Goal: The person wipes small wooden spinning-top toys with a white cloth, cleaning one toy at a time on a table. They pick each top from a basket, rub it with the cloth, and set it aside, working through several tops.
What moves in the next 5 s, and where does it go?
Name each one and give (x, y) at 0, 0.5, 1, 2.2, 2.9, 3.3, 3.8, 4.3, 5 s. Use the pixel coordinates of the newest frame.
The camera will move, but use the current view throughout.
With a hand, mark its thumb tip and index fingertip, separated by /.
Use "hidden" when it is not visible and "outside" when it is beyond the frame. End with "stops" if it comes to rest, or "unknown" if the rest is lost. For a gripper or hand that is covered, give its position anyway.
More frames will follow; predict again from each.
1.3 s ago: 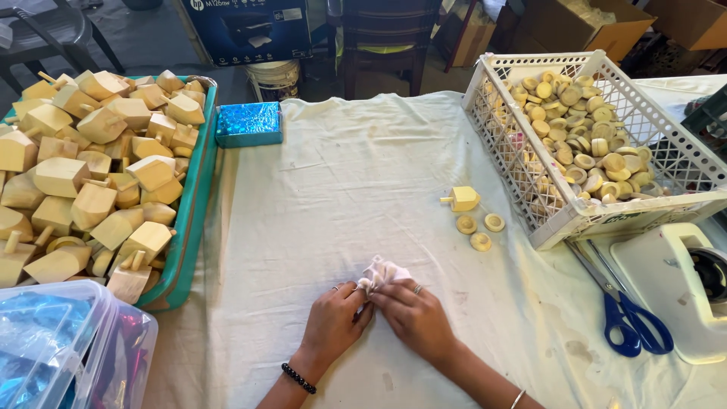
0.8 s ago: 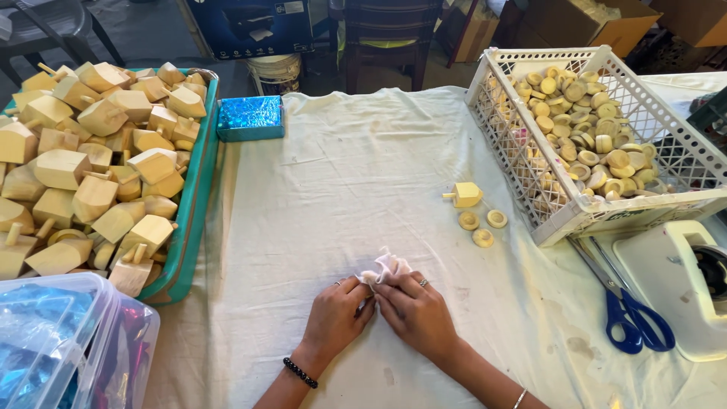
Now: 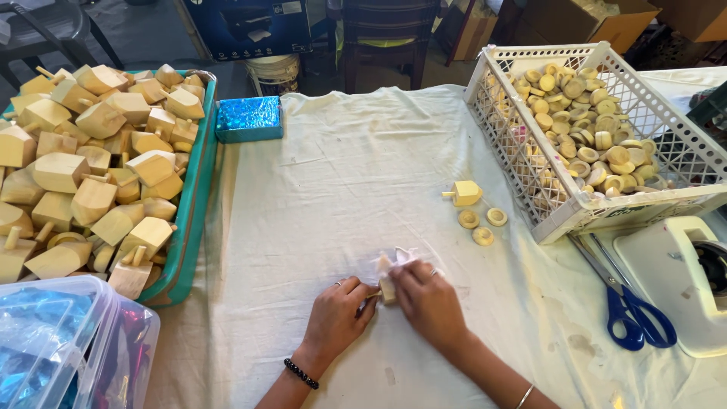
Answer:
white cloth: (395, 264) (388, 267) (382, 269) (378, 286) (385, 301) (399, 300) (381, 303) (398, 323) (372, 302)
left hand: (374, 302)/(373, 295) (374, 302)/(372, 297) (376, 302)/(371, 299) (392, 316)/(383, 308) (387, 316)/(385, 310) (379, 302)/(374, 297) (365, 310)/(372, 285) (381, 333)/(381, 330) (380, 319)/(378, 319)
right hand: (394, 286)/(392, 275) (393, 288)/(391, 277) (392, 285)/(390, 275) (396, 274)/(379, 272) (390, 290)/(384, 291) (397, 273)/(383, 278) (388, 297)/(375, 281) (391, 285)/(398, 297) (391, 290)/(386, 287)

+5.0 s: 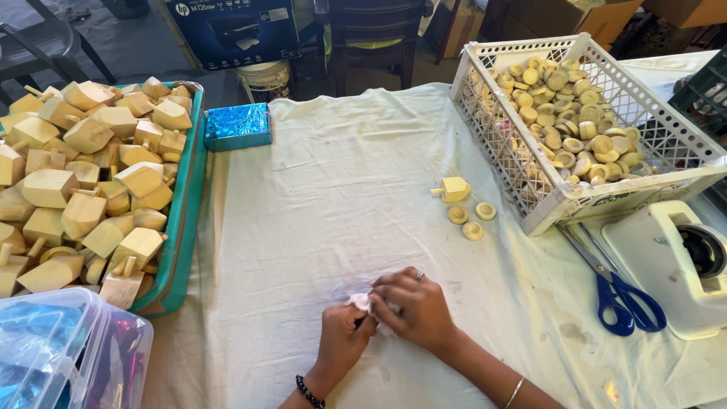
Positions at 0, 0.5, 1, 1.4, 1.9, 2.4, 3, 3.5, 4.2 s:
white cloth: (363, 303) (370, 307) (359, 316) (378, 322) (375, 320) (378, 334) (378, 336) (391, 331) (380, 338)
wooden spinning top: hidden hidden hidden hidden hidden (376, 306) (376, 307) (395, 307) (428, 225)
left hand: (374, 320)/(372, 319) (373, 315)/(376, 309) (368, 315)/(376, 319) (365, 294)/(368, 311) (356, 292)/(357, 301) (359, 293)/(359, 302) (360, 297)/(360, 300) (374, 319)/(374, 302) (400, 227)/(409, 220)
right hand: (382, 291)/(377, 287) (380, 287)/(376, 292) (374, 335)/(377, 317) (371, 312)/(375, 291) (372, 306)/(372, 284) (376, 301)/(372, 285) (374, 295)/(365, 286) (389, 268)/(381, 285) (374, 291)/(371, 291)

